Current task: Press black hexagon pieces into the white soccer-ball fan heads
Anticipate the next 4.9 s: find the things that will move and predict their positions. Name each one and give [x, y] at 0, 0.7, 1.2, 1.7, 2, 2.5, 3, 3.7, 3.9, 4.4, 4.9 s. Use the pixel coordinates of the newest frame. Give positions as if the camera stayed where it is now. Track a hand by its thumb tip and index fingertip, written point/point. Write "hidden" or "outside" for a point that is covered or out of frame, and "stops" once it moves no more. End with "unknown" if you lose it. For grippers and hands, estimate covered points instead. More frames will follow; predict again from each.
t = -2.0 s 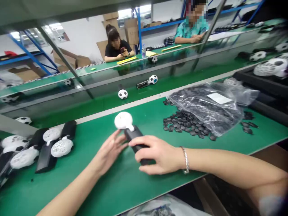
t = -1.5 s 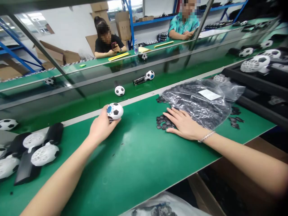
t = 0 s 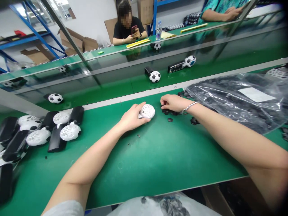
black hexagon piece: [163, 106] [157, 116] [153, 119] [151, 118] [151, 118] [150, 120] [146, 119] [141, 118] [141, 118] [141, 117] hidden
left hand: [149, 120]/[146, 103] [150, 122]/[145, 105] [152, 121]/[146, 104] [151, 120]/[147, 105] [152, 121]/[147, 106] [146, 122]/[150, 107] [140, 117]/[151, 105] [149, 125]/[148, 106] [153, 124]/[149, 106] [153, 122]/[149, 107] [151, 129]/[153, 111]
right hand: [162, 108]/[163, 108] [160, 117]/[157, 117] [156, 118]/[154, 120] [154, 118]/[155, 119] [153, 119]/[156, 118] [163, 105]/[165, 105] [164, 107]/[162, 107] [155, 118]/[152, 121] [151, 119]/[150, 122] [151, 116]/[149, 109] [166, 105]/[166, 105]

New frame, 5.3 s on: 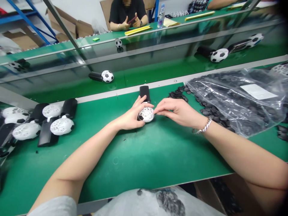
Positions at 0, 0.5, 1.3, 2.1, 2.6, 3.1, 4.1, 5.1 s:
soccer-ball fan with black handle: [146, 112] [145, 112] [148, 111] [148, 110] [145, 105] [146, 108] [144, 109] [129, 77]
soccer-ball fan with black handle: [64, 121] [64, 121] [64, 121] [64, 121] [64, 121] [64, 121] [64, 121] [49, 111]
black hexagon piece: hidden hidden hidden hidden [169, 101] [153, 108] [148, 113] hidden
left hand: [143, 122]/[153, 108] [154, 123]/[154, 108] [153, 119]/[155, 108] [153, 118]/[154, 107] [147, 116]/[148, 102] [146, 119]/[148, 104] [149, 115]/[148, 105] [78, 124]/[75, 110]
right hand: [157, 113]/[153, 115] [152, 117]/[151, 118] [151, 115]/[155, 114] [150, 117]/[154, 113] [171, 102]/[171, 102] [158, 111]/[154, 112] [149, 112]/[150, 112] [170, 102]/[170, 97]

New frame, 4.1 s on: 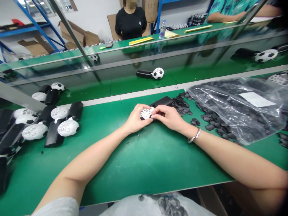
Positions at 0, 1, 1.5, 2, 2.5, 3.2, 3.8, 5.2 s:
soccer-ball fan with black handle: [147, 112] [133, 83] stops
soccer-ball fan with black handle: [71, 123] [55, 113] [118, 123] [143, 114] [145, 115] [144, 114] [147, 117] [144, 115]
black hexagon piece: hidden hidden hidden hidden [157, 114] [149, 120] [150, 123] [141, 120]
left hand: [151, 119]/[150, 109] [83, 126]/[81, 112] [122, 131]/[121, 113] [145, 122]/[141, 105] [146, 124]/[146, 105] [149, 122]/[146, 106] [148, 125]/[148, 108] [153, 124]/[148, 109]
right hand: [152, 115]/[152, 116] [172, 106]/[171, 102] [171, 105]/[171, 106] [171, 105]/[171, 105] [160, 115]/[155, 115] [151, 120]/[152, 120] [157, 110]/[157, 108] [152, 120]/[152, 117]

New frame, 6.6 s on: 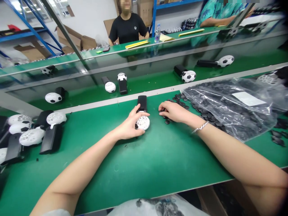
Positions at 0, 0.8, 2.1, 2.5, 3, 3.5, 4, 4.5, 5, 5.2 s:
soccer-ball fan with black handle: [143, 120] [142, 118] [143, 118] [144, 117] [139, 113] [136, 115] [132, 116] [131, 116] [132, 114] [113, 94]
black hexagon piece: [160, 110] [152, 119] [147, 124] [143, 125] [134, 120] hidden hidden hidden hidden hidden
left hand: [143, 132]/[149, 116] [145, 129]/[148, 114] [151, 128]/[151, 116] [148, 130]/[149, 115] [141, 123]/[142, 111] [140, 123]/[141, 112] [141, 123]/[142, 112] [141, 123]/[142, 112] [141, 122]/[142, 113] [120, 106]/[118, 99]
right hand: [161, 113]/[159, 112] [156, 118]/[153, 119] [148, 124]/[145, 110] [159, 107]/[158, 104] [168, 104]/[163, 102] [161, 106]/[156, 103] [146, 114]/[143, 115] [142, 119]/[141, 120] [140, 118]/[143, 119] [147, 99]/[147, 93]

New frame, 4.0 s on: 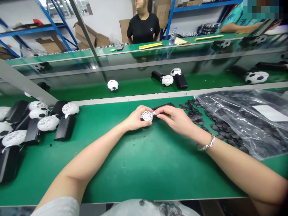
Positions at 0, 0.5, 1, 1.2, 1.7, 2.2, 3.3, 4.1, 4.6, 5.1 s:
soccer-ball fan with black handle: [149, 115] [149, 115] [151, 113] [137, 91] [164, 75] stops
soccer-ball fan with black handle: [164, 79] [164, 79] [164, 79] [164, 79] [184, 72] [176, 88] [149, 108] stops
soccer-ball fan with black handle: [112, 84] [112, 84] [112, 84] [112, 84] [134, 78] [127, 85] [83, 125] stops
left hand: [152, 124]/[154, 113] [152, 124]/[154, 113] [152, 123]/[154, 114] [133, 104]/[131, 97] [134, 80]/[129, 70] [136, 102]/[136, 100] [122, 160]/[129, 139] [136, 166]/[147, 152] [153, 113]/[150, 102] [150, 114]/[147, 104]
right hand: [159, 115]/[155, 116] [154, 120]/[152, 121] [152, 119]/[154, 120] [161, 100]/[161, 95] [179, 81]/[186, 73] [176, 98]/[175, 85] unknown

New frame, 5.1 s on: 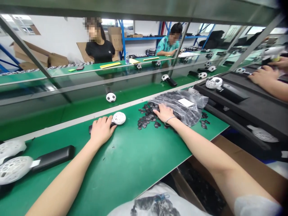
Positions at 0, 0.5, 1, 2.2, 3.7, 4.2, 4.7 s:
soccer-ball fan with black handle: [116, 119] [115, 124] [115, 123] [121, 125] [118, 124] [120, 125] [121, 125]
black hexagon piece: hidden hidden hidden hidden hidden [137, 118] [126, 128]
left hand: [116, 125]/[112, 117] [115, 131]/[109, 125] [120, 127]/[116, 114] [124, 132]/[120, 116] [112, 128]/[121, 116] [112, 128]/[125, 118] [124, 132]/[123, 117]
right hand: [154, 109]/[158, 104] [139, 114]/[138, 113] [138, 114]/[137, 115] [129, 124]/[129, 124] [138, 111]/[138, 113] [138, 118]/[137, 118] [127, 126]/[128, 127]

